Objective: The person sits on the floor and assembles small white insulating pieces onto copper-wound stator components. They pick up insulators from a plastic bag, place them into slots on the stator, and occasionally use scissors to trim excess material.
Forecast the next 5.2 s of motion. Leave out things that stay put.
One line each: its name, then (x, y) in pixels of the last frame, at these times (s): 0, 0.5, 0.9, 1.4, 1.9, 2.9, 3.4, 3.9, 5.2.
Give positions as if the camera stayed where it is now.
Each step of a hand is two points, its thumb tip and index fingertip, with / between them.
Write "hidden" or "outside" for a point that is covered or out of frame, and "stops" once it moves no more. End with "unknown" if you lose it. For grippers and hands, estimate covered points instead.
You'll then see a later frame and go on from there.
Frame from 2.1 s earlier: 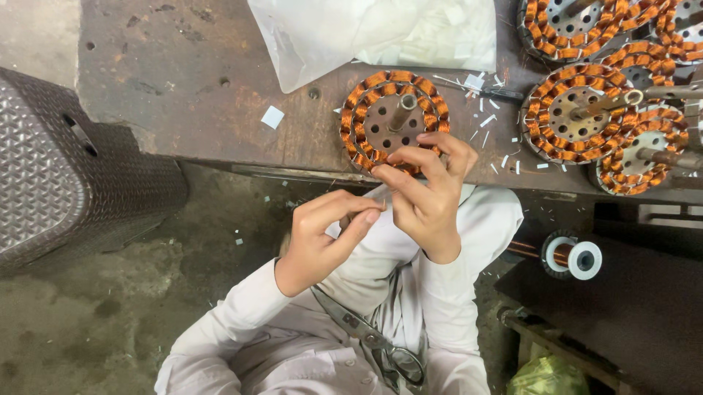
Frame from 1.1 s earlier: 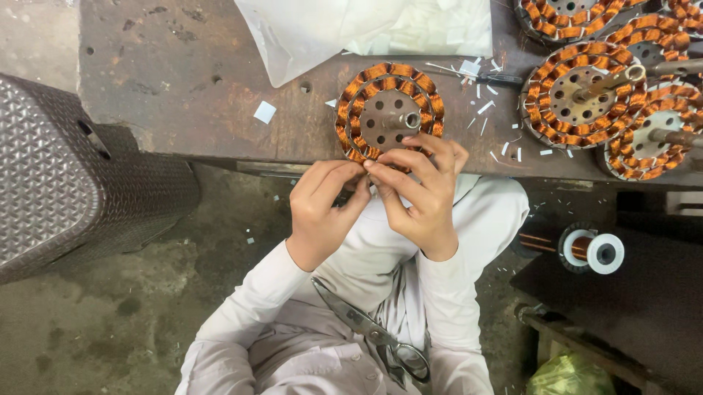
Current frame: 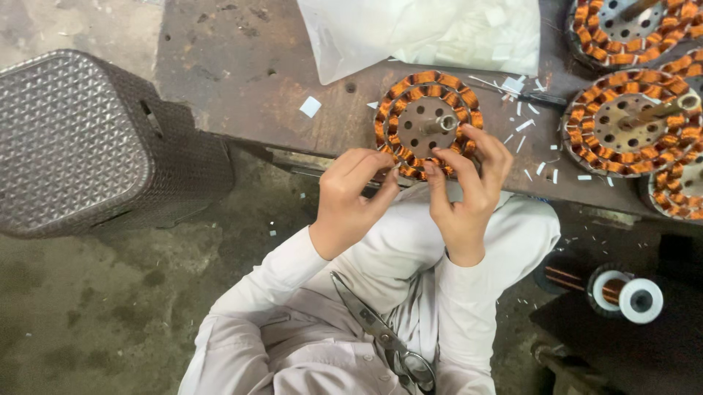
copper-wound stator with shaft: (428, 124) (414, 118) (418, 117) (429, 120) (428, 122) (435, 124) (427, 121) (422, 122) (419, 115)
left hand: (393, 175)/(390, 162) (382, 169)/(373, 162) (391, 165)/(376, 160) (399, 163)/(384, 163) (399, 165)/(385, 167) (394, 173)/(387, 169) (393, 172)/(388, 168) (390, 172)/(383, 170) (387, 160)/(373, 151)
right hand: (428, 163)/(440, 154) (418, 158)/(424, 150) (417, 158)/(424, 148) (409, 157)/(425, 155) (404, 159)/(425, 159) (410, 176)/(426, 180) (425, 169)/(427, 170) (594, 188)/(587, 183) (401, 156)/(443, 122)

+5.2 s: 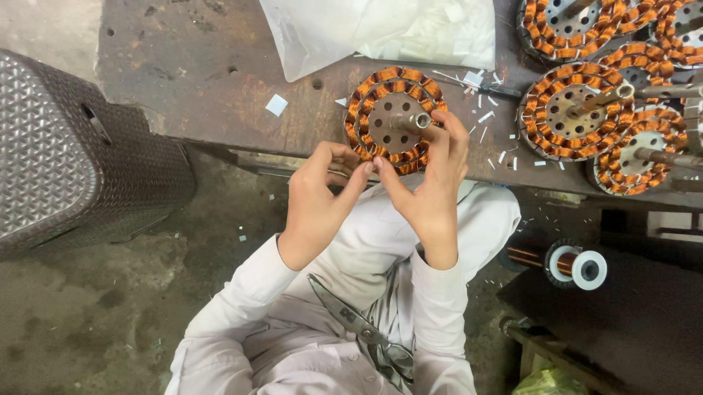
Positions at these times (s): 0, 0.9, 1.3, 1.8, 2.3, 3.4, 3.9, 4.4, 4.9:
white square insulating piece: (276, 104) (276, 104) (276, 104) (289, 107) (276, 140) (605, 286) (579, 258) (580, 248) (583, 227)
left hand: (367, 166)/(353, 158) (376, 167)/(355, 146) (374, 162)/(353, 139) (305, 154)/(297, 109) (281, 163)/(288, 153) (604, 293)/(624, 268) (585, 278)/(590, 247) (601, 266)/(604, 231) (599, 231)/(608, 214)
right hand: (380, 161)/(418, 125) (400, 169)/(417, 158) (400, 196)/(415, 199) outside outside (665, 322)/(690, 320) (635, 290)/(637, 279) (632, 268)/(649, 258) (616, 239)/(637, 231)

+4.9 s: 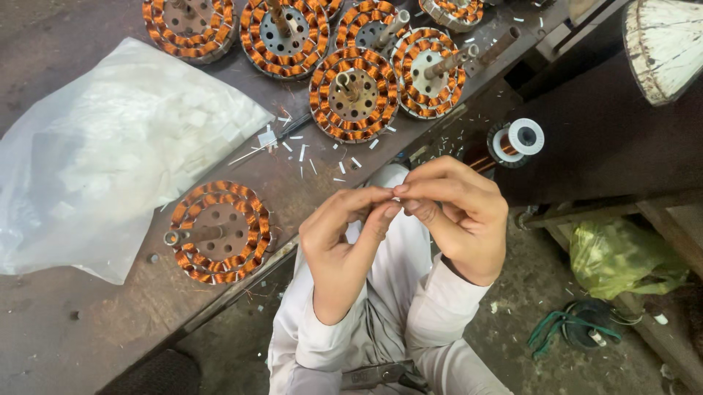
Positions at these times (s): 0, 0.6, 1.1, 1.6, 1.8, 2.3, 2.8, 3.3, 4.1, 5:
white square insulating piece: (397, 199) (405, 203) (406, 211) (407, 212) (407, 213) (402, 203) (381, 200) (384, 211) (255, 238) (196, 259)
left hand: (392, 207)/(384, 192) (402, 221)/(388, 202) (405, 226)/(389, 214) (399, 222)/(381, 214) (401, 222)/(383, 215) (397, 209)/(384, 204) (373, 203)/(361, 216) (377, 215)/(367, 214) (87, 369)/(79, 361) (190, 274)/(184, 272)
right hand: (407, 202)/(407, 191) (410, 215)/(415, 199) (414, 221)/(425, 204) (413, 219)/(438, 206) (416, 215)/(451, 204) (405, 205)/(443, 193) (384, 209)/(388, 193) (394, 221)/(398, 208) (270, 240)/(271, 232) (230, 259)/(219, 255)

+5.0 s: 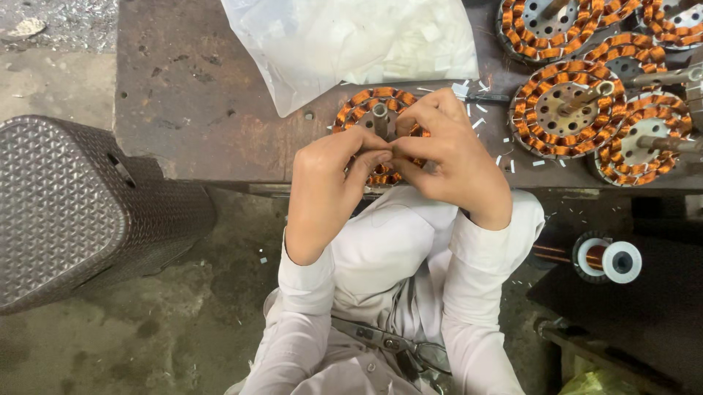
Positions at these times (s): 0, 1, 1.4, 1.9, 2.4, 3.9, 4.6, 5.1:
white square insulating piece: (391, 146) (383, 167) (380, 174) (378, 173) (378, 170) (376, 171) (376, 169) hidden
left hand: (383, 153)/(382, 147) (374, 177)/(372, 166) (359, 178)/(356, 161) (363, 176)/(359, 147) (286, 192)/(283, 182) (373, 182)/(368, 171) stops
right hand: (394, 167)/(396, 157) (389, 173)/(392, 164) (388, 174)/(387, 170) (386, 176)/(386, 167) (385, 175)/(384, 168) (385, 176)/(383, 167) (392, 159)/(397, 158) (394, 164)/(402, 161)

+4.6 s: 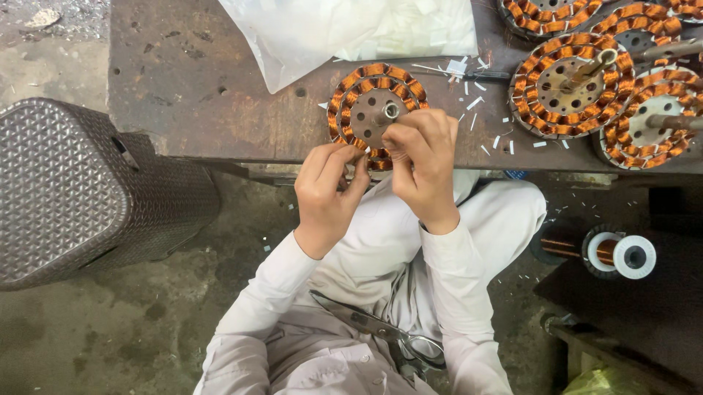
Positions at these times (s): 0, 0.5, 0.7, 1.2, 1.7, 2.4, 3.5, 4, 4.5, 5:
copper-wound stator with shaft: (377, 115) (378, 116) (380, 114) (382, 113) (383, 114) (388, 120) (389, 115) (391, 118) (396, 117) (396, 113)
left hand: (363, 162)/(358, 152) (362, 161)/(356, 153) (362, 160)/(358, 151) (365, 160)/(360, 150) (364, 157)/(358, 153) (369, 160)/(360, 162) (369, 142)/(353, 147) (368, 147)/(356, 144) (372, 150)/(352, 141) (368, 148)/(353, 135)
right hand: (383, 139)/(387, 137) (386, 143)/(393, 140) (388, 143)/(395, 140) (385, 146)/(392, 141) (389, 145)/(394, 140) (397, 150)/(402, 145) (401, 126)/(411, 126) (403, 124)/(409, 122) (405, 126)/(411, 123) (424, 135)/(434, 139)

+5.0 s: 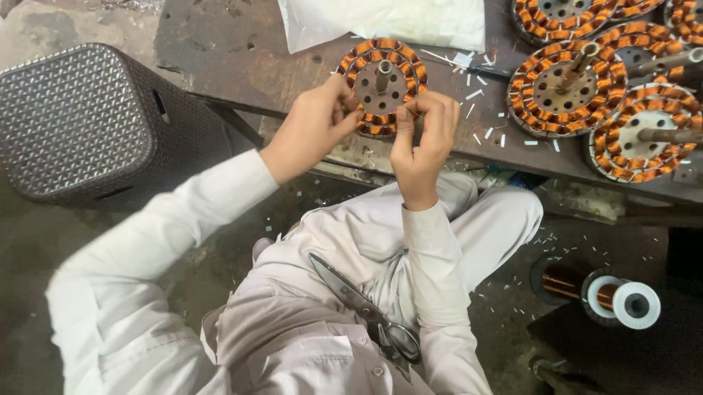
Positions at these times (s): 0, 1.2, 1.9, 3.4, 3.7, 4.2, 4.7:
copper-wound stator with shaft: (381, 87) (354, 82) (354, 82) (354, 82) (354, 82) (354, 82) (361, 79)
thin copper wire strands: hidden (337, 141) (339, 167) (354, 150) (358, 169) (374, 155) (423, 56)
left hand: (354, 118)/(341, 104) (329, 149)/(307, 107) (321, 163)/(340, 169) (338, 182)/(346, 162) (336, 221)/(342, 211) (341, 159)/(350, 114) (379, 115)/(386, 103)
right hand: (400, 105)/(409, 110) (319, 187)/(326, 187) (332, 191)/(337, 193) (363, 194)/(355, 190) (394, 164)/(361, 160) (385, 156)/(385, 165) (449, 40)/(462, 62)

